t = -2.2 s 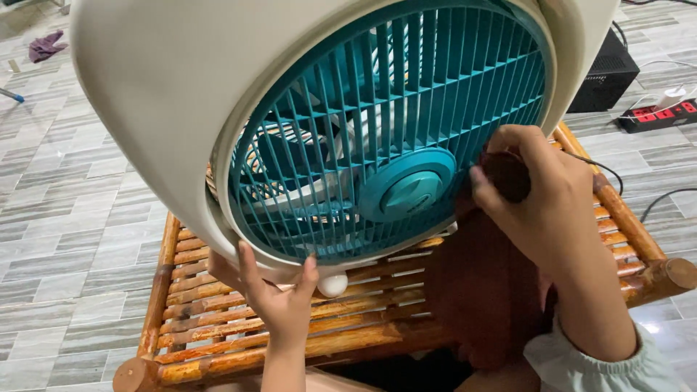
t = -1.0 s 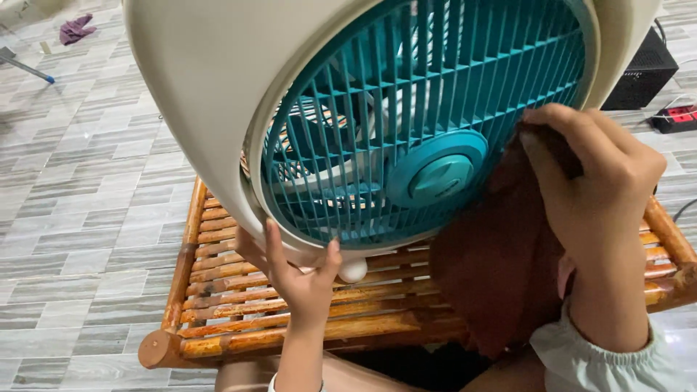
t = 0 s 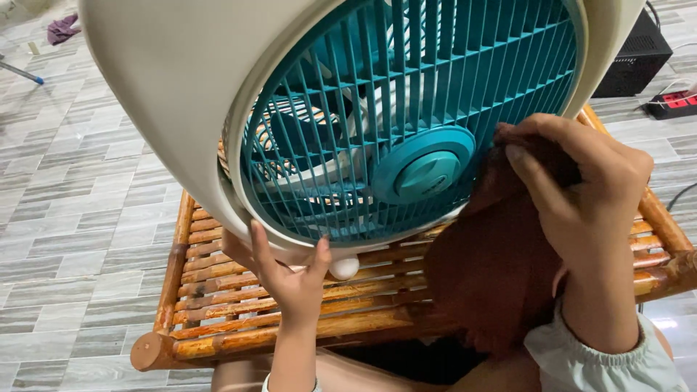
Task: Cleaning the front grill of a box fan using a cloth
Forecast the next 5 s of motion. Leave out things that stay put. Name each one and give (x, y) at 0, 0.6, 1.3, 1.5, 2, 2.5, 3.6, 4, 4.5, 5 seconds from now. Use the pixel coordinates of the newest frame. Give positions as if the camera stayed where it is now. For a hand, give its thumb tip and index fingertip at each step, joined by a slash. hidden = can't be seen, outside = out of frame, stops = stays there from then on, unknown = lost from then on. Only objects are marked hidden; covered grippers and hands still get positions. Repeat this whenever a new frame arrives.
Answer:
dark brown cloth: (494, 259) (494, 250) (500, 262) (499, 260) (496, 259) (498, 261) (478, 261) (475, 261) (481, 262) (466, 258)
right hand: (514, 152)/(515, 126) (507, 138)/(508, 115) (501, 183)/(505, 158) (499, 170)/(501, 145) (491, 156)/(488, 137) (497, 169)/(492, 144) (487, 147)/(488, 126) (484, 146)/(486, 131) (481, 147)/(478, 132) (474, 134)/(470, 121)

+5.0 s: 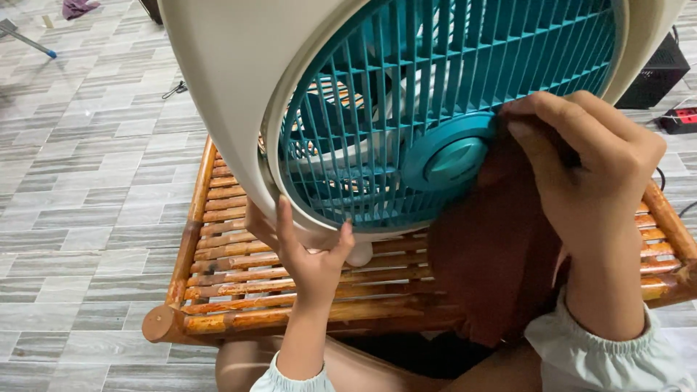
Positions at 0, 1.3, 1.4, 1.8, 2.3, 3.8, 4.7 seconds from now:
dark brown cloth: (497, 242) (508, 265) (503, 278) (543, 359) (515, 385) (512, 316) (505, 363)
left hand: (346, 221)/(287, 202) (352, 226)/(290, 239) (431, 288)/(411, 261) (573, 324)/(556, 290) (558, 348)/(501, 327) (498, 304)/(506, 284) (490, 292)/(487, 279)
right hand: (514, 119)/(513, 106) (551, 198)/(574, 165) (547, 229)/(551, 196) (548, 310)/(591, 273) (506, 319)/(507, 291) (509, 337)/(526, 313) (478, 318)/(476, 273)

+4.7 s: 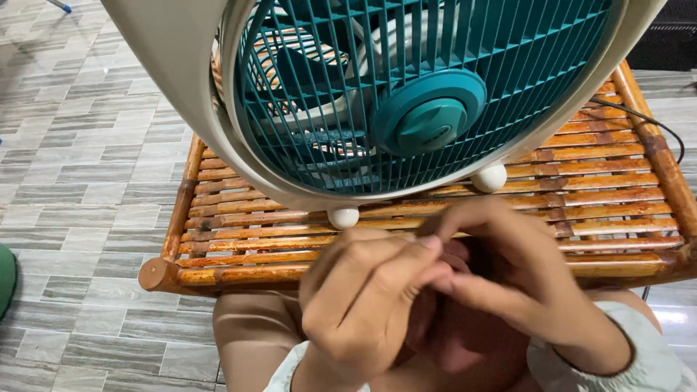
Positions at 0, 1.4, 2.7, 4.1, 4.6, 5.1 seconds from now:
dark brown cloth: (455, 324) (435, 315) (485, 231) (498, 224) (492, 225) (488, 219)
left hand: (443, 255)/(435, 240) (401, 241)/(396, 249) (331, 192)/(284, 182) (331, 197)/(303, 186) stops
right hand: (441, 283)/(441, 239) (414, 273)/(417, 254) (479, 90)/(495, 99) (482, 77)/(488, 51) (482, 96)/(490, 71) (478, 95)/(486, 73)

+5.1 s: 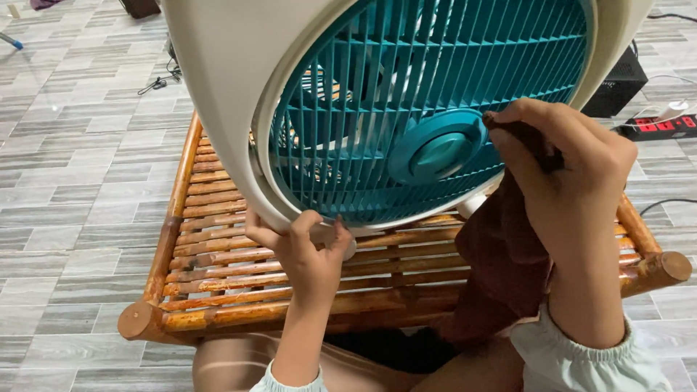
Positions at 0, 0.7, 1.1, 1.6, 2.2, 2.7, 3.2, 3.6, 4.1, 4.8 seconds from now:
dark brown cloth: (504, 246) (496, 246) (495, 246) (488, 249) (494, 250) (497, 253) (485, 251) (472, 257) (481, 273) (502, 272)
left hand: (336, 221)/(317, 216) (334, 222)/(316, 219) (333, 223)/(316, 220) (336, 222)/(316, 219) (336, 221)/(320, 219) (335, 221)/(318, 218) (347, 216)/(312, 218) stops
right hand: (491, 133)/(500, 115) (490, 130)/(497, 111) (486, 120)/(491, 106) (488, 118)/(494, 110) (483, 122)/(487, 110) (494, 126)/(498, 111) (480, 125)/(479, 114) (439, 131)/(435, 118) (429, 133)/(428, 123) (430, 128)/(438, 118)

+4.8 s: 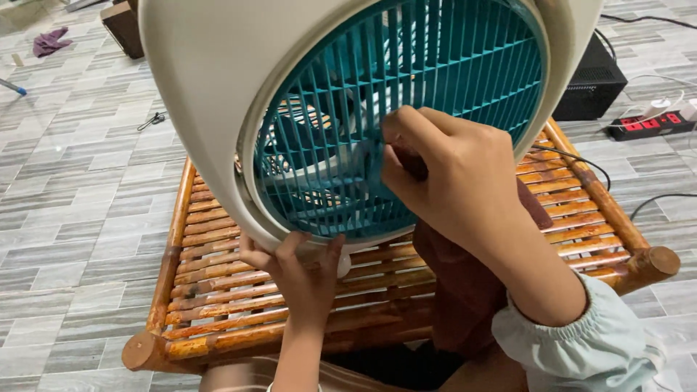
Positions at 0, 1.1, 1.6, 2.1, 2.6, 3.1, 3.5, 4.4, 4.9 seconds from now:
dark brown cloth: (464, 274) (447, 280) (435, 284) (426, 293) (424, 282) (440, 284) (449, 285) (441, 283) (437, 282)
right hand: (390, 148)/(394, 139) (397, 138)/(392, 129) (391, 148)/(386, 139) (380, 156)/(374, 152) (385, 141)/(376, 137) (392, 158)/(380, 154) (401, 169)/(393, 159) (387, 156)/(396, 157) (386, 153)/(402, 158)

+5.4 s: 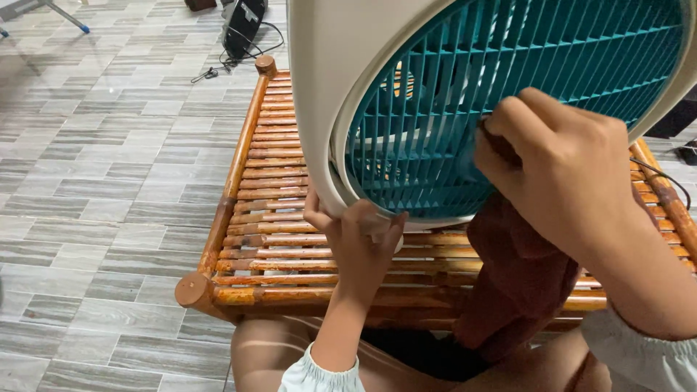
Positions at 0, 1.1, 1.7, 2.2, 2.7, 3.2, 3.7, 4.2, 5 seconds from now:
dark brown cloth: (521, 270) (546, 277) (542, 279) (527, 272) (523, 263) (531, 266) (547, 284) (585, 301) (579, 352)
left hand: (405, 212)/(373, 203) (411, 215)/(375, 206) (406, 215)/(374, 205) (409, 213)/(375, 205) (407, 214)/(376, 198) (410, 215)/(374, 183) (399, 221)/(370, 208) (446, 254)/(437, 245) (575, 346)/(573, 345)
right hand: (486, 126)/(507, 135) (488, 142)/(511, 146) (486, 134)/(507, 142) (480, 144)/(501, 148) (491, 124)/(506, 126) (480, 137)/(507, 139) (563, 190)/(571, 186) (623, 222)/(585, 220) (551, 263)/(540, 229)

